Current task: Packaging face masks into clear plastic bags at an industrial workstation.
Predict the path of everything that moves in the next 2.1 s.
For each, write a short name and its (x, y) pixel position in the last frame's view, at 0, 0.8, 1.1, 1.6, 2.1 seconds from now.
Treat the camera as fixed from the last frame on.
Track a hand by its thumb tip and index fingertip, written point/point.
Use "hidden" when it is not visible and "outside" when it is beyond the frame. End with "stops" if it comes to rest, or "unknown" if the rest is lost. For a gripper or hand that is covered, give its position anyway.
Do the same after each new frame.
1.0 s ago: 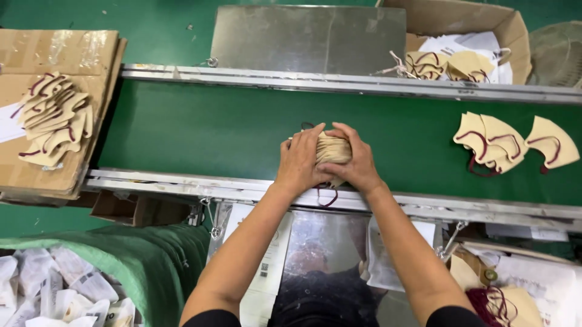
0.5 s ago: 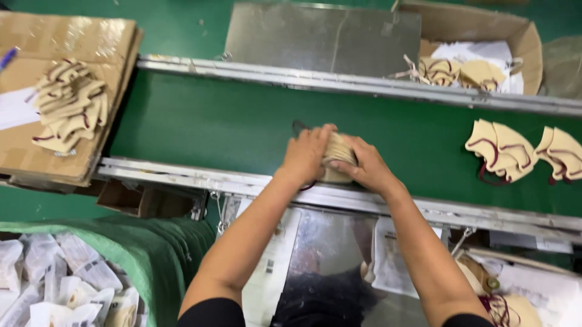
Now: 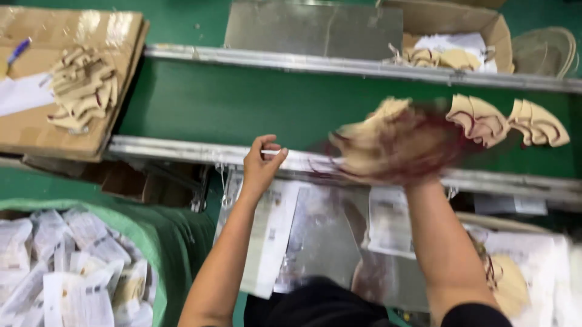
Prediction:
stack of beige face masks: (382, 141) (334, 228) (333, 230) (359, 206) (344, 193)
printed plastic packaging bag: (268, 234) (268, 234) (268, 234) (300, 213) (309, 228)
left hand: (286, 150)/(273, 134) (326, 245)/(331, 208) (321, 235)/(327, 201) (295, 208)/(299, 203) (325, 235)/(322, 223)
right hand: (354, 127)/(362, 119) (324, 249)/(336, 212) (333, 237)/(338, 212) (358, 208)/(359, 190) (342, 207)/(342, 195)

